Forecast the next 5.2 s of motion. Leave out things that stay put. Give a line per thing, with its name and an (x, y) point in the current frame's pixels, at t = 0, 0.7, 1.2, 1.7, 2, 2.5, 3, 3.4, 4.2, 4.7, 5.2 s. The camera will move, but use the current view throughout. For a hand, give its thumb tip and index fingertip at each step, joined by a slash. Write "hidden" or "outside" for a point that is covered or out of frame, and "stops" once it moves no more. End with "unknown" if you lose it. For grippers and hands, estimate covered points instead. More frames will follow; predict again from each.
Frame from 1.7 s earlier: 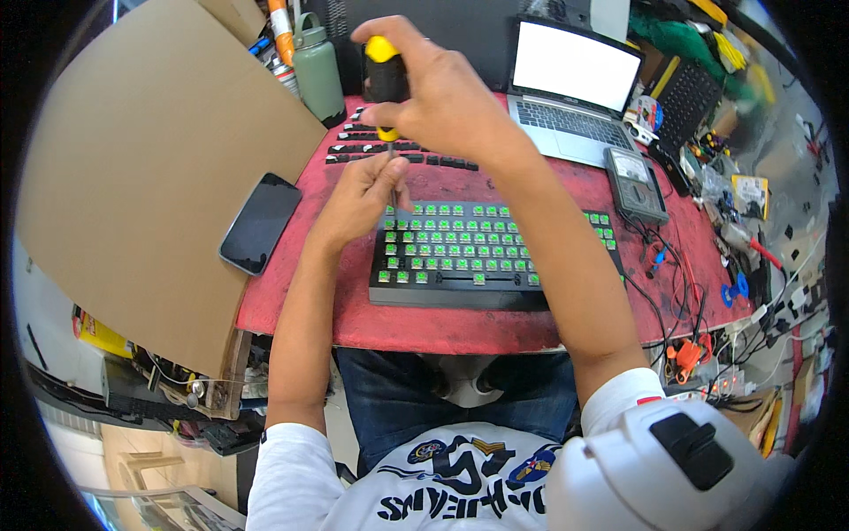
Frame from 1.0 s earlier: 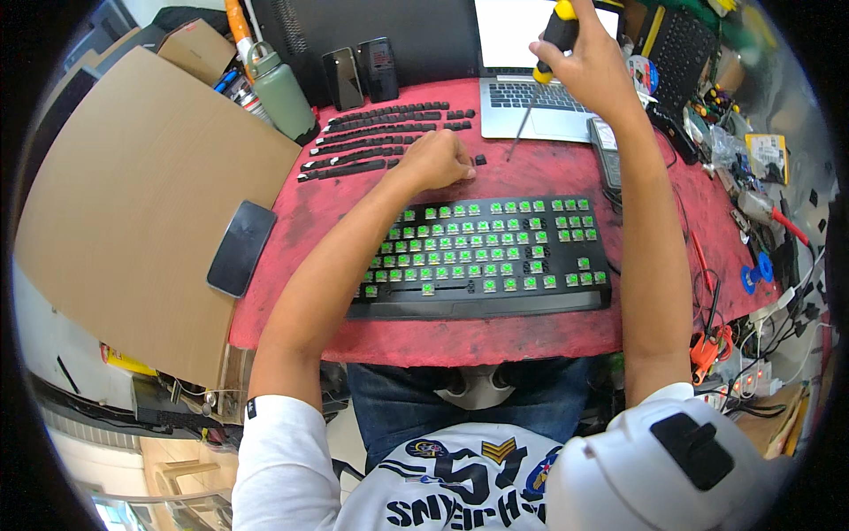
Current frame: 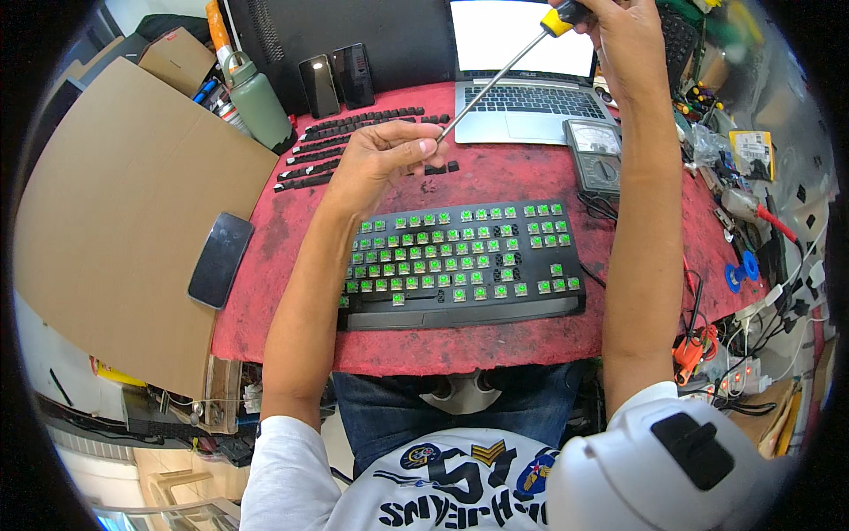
yellow and black screwdriver: (557, 21) (583, 12) (579, 25) (523, 57) (494, 75) (489, 82) (482, 90) (481, 93) (499, 88) (500, 91) (506, 93)
left hand: (429, 143)/(437, 132) (438, 139)/(454, 123) (476, 177)/(481, 147) (493, 204)/(489, 173) (493, 202)/(492, 190) (494, 197)/(491, 194) stops
right hand: outside outside outside (506, 19)/outside (473, 44)/outside (464, 54)/outside (454, 59)/outside (453, 60)/outside (467, 56)/(456, 4) (468, 40)/(454, 3) (471, 34)/(459, 3)

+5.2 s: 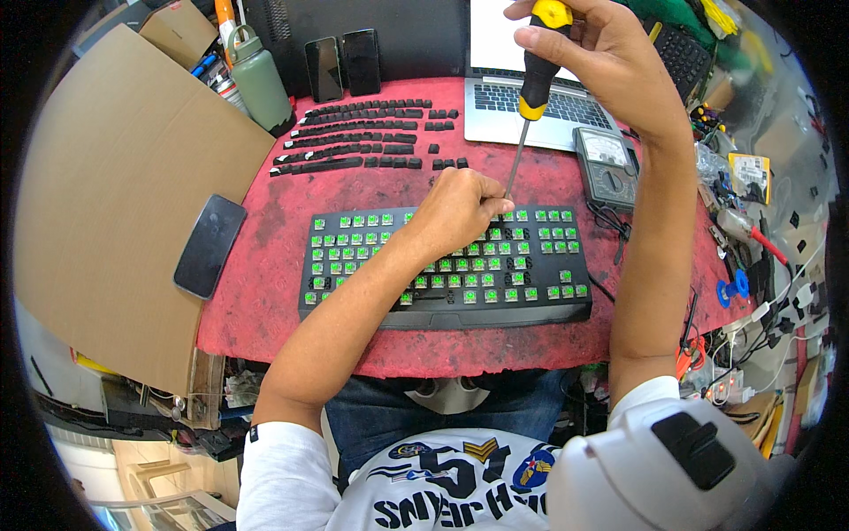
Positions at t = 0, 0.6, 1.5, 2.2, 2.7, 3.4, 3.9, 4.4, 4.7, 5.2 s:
yellow and black screwdriver: (535, 97) (531, 96) (524, 96) (526, 96) (522, 100) (522, 98) (514, 99) (520, 97) stops
left hand: (504, 205)/(498, 200) (506, 204)/(498, 201) (519, 166)/(510, 162) (520, 160)/(518, 152) (517, 161)/(518, 165) (521, 154)/(520, 157) (516, 154)/(517, 156) (517, 154)/(518, 159) (514, 159)/(515, 169) (513, 166)/(509, 177)
right hand: (519, 33)/outside (517, 44)/(504, 3) (498, 31)/(494, 5) (499, 29)/outside (485, 31)/(486, 1) (495, 44)/(491, 3) (483, 47)/(483, 3) (496, 48)/outside (487, 45)/(489, 3) (489, 52)/(490, 5)

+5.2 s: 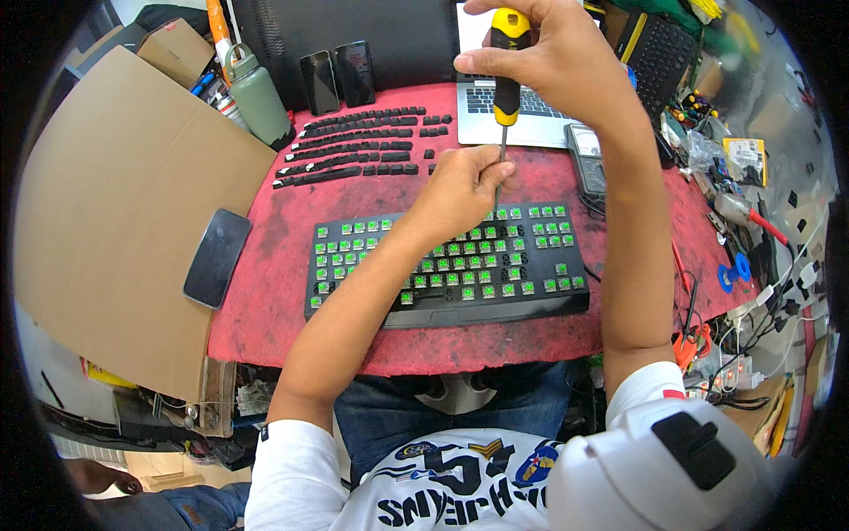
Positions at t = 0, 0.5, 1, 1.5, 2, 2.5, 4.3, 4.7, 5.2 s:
yellow and black screwdriver: (507, 104) (503, 101) (509, 101) (511, 101) (514, 100) (514, 99) (558, 43) (586, 61) (571, 72)
left hand: (504, 165)/(502, 177) (507, 168)/(502, 181) (508, 173)/(503, 184) (514, 175)/(505, 190) (472, 162)/(473, 151) (427, 176)/(424, 170) (457, 198)/(446, 177) (514, 224)/(516, 189) (555, 189)/(544, 191)
right hand: (468, 58)/(466, 12) (473, 59)/(466, 11) (479, 63)/outside (485, 68)/outside (489, 62)/(476, 4) (496, 63)/(485, 5) outside outside outside/(571, 7)

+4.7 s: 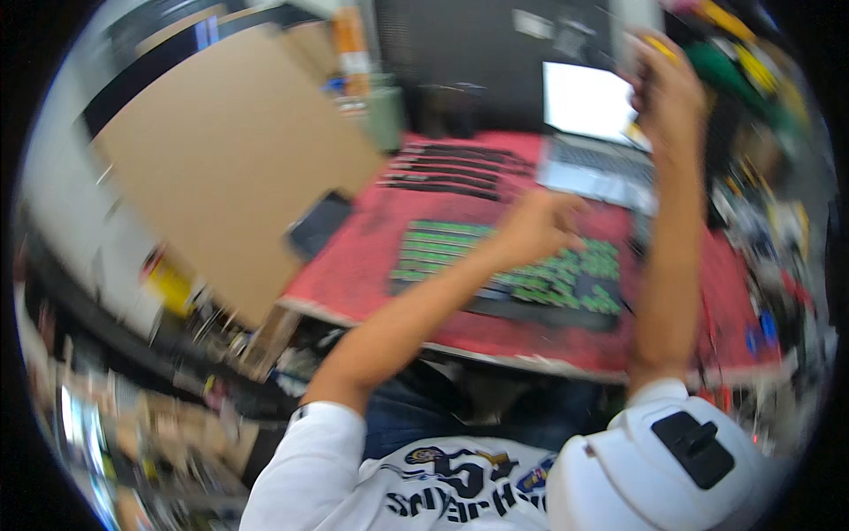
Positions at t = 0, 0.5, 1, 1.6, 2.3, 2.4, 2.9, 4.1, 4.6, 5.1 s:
yellow and black screwdriver: (642, 117) (631, 126) (622, 139) (633, 148) (638, 149) (649, 150) (688, 159) (629, 150) (631, 150) (644, 152)
left hand: (574, 247)/(580, 219) (614, 227)/(605, 228) (616, 231)/(601, 235) (614, 236)/(603, 234) (612, 241)/(599, 233) (631, 240)/(621, 232) (653, 227)/(644, 231) (626, 204)/(627, 197) (629, 192)/(627, 192) (637, 198)/(635, 198)
right hand: (643, 45)/(636, 32) (616, 57)/(630, 71) (605, 79)/(621, 92) (619, 87)/(621, 79) (625, 105)/(619, 71) unknown

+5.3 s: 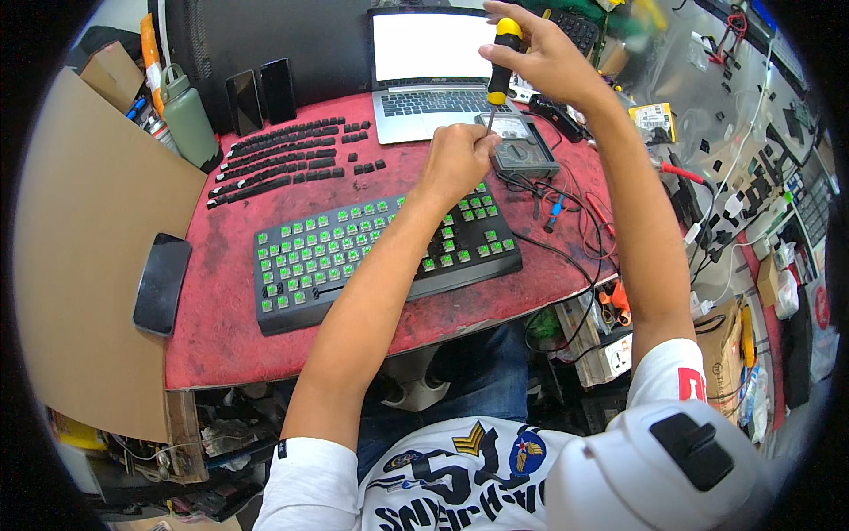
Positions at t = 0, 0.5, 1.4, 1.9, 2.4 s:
yellow and black screwdriver: (499, 86) (497, 87) (498, 86) (493, 87) (639, 167)
left hand: (489, 138)/(486, 138) (493, 135)/(487, 140) (489, 144)/(484, 149) (485, 146)/(476, 156) (443, 127)/(441, 104)
right hand: (472, 53)/(478, 10) (482, 54)/(487, 14) (481, 60)/(482, 13) (478, 60)/(483, 12) (640, 173)/(654, 170)

